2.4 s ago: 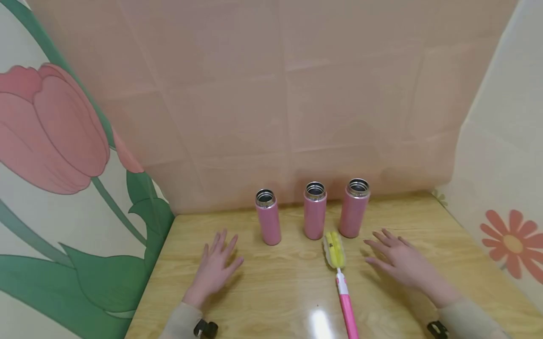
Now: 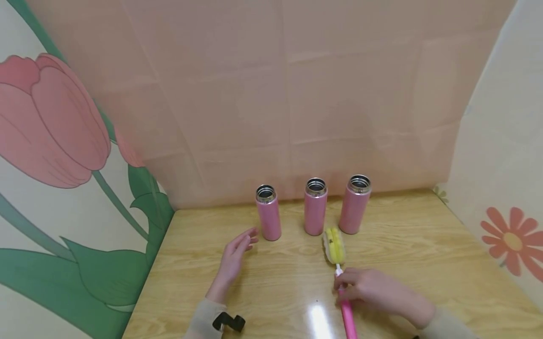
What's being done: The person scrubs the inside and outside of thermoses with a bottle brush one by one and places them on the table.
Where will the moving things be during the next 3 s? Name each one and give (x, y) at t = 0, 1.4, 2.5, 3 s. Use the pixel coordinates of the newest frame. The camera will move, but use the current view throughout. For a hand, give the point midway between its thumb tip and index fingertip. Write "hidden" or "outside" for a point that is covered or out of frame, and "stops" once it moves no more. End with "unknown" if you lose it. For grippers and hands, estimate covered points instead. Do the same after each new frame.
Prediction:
pink bottle brush with yellow sponge head: (343, 286) (346, 251) (357, 221) (359, 214)
left hand: (261, 232) (262, 228) (274, 209) (277, 207)
right hand: (350, 304) (357, 255) (380, 212) (390, 200)

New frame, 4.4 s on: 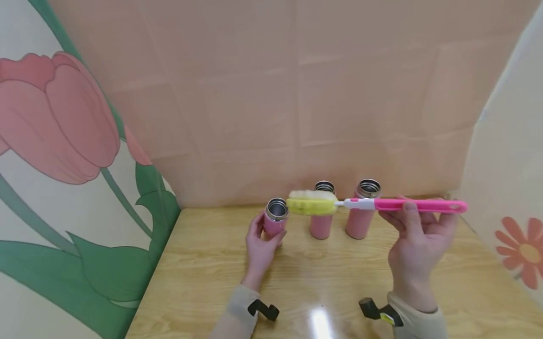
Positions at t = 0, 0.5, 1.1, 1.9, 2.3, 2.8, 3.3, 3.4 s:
pink thermos: (274, 221) (277, 223) (279, 225) (280, 227) stops
pink bottle brush with yellow sponge head: (376, 204) (370, 206) (364, 204) (363, 209) (371, 217) (376, 218) (368, 217) (361, 213)
left hand: (285, 221) (290, 224) (293, 225) (293, 227) stops
right hand: (428, 198) (418, 200) (408, 193) (419, 199) (437, 207) (439, 209) (426, 207) (416, 201)

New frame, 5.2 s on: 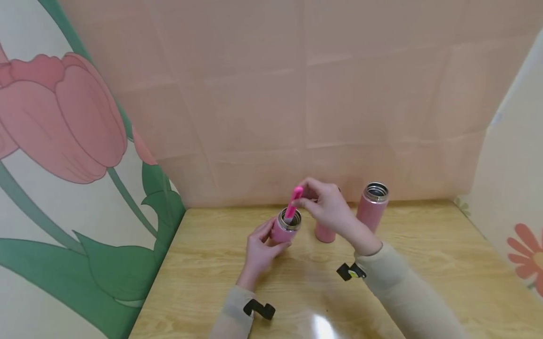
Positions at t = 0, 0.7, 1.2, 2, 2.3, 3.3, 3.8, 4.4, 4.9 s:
pink thermos: (283, 232) (280, 229) (284, 229) (294, 236) (299, 242) (293, 257) (292, 270) (294, 256) (292, 242)
pink bottle brush with yellow sponge head: (290, 214) (287, 216) (293, 219) (314, 228) (321, 232) (337, 242) (341, 239) (346, 237) (349, 229)
left hand: (294, 229) (290, 226) (294, 228) (305, 237) (308, 242) (304, 254) (305, 267) (304, 256) (302, 244)
right hand: (305, 198) (303, 201) (313, 204) (348, 217) (358, 219) (382, 225) unknown

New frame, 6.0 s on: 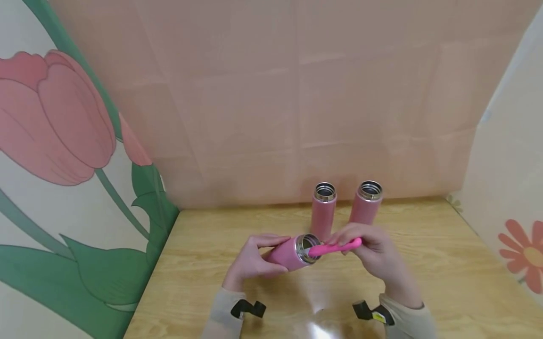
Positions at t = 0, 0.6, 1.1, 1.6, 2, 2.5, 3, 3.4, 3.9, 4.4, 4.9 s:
pink thermos: (289, 255) (288, 240) (291, 241) (292, 251) (291, 255) (290, 260) (288, 266) (287, 259) (284, 244) stops
pink bottle brush with yellow sponge head: (313, 251) (310, 234) (310, 232) (323, 233) (339, 231) (344, 234) (350, 249) (353, 245) (344, 232) (339, 228) (328, 230)
left hand: (299, 255) (298, 243) (302, 244) (304, 248) (303, 252) (301, 257) (300, 262) (299, 257) (295, 246) stops
right hand: (352, 245) (343, 226) (340, 222) (358, 215) (382, 209) (394, 215) (404, 240) (408, 240) (396, 219) (388, 219) (367, 222)

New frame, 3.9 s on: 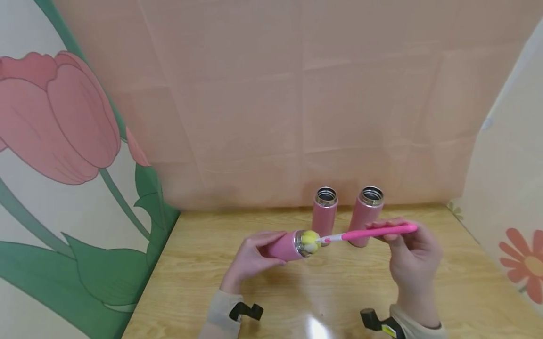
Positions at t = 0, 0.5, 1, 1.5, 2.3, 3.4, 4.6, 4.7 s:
pink thermos: (285, 247) (286, 244) (285, 243) (287, 245) (289, 258) (288, 250) (285, 249) (284, 248)
pink bottle brush with yellow sponge head: (344, 236) (339, 233) (328, 234) (308, 240) (311, 249) (341, 232) (351, 232) (355, 231)
right hand: (397, 225) (389, 225) (368, 227) (343, 231) (346, 238) (389, 218) (406, 218) (409, 217)

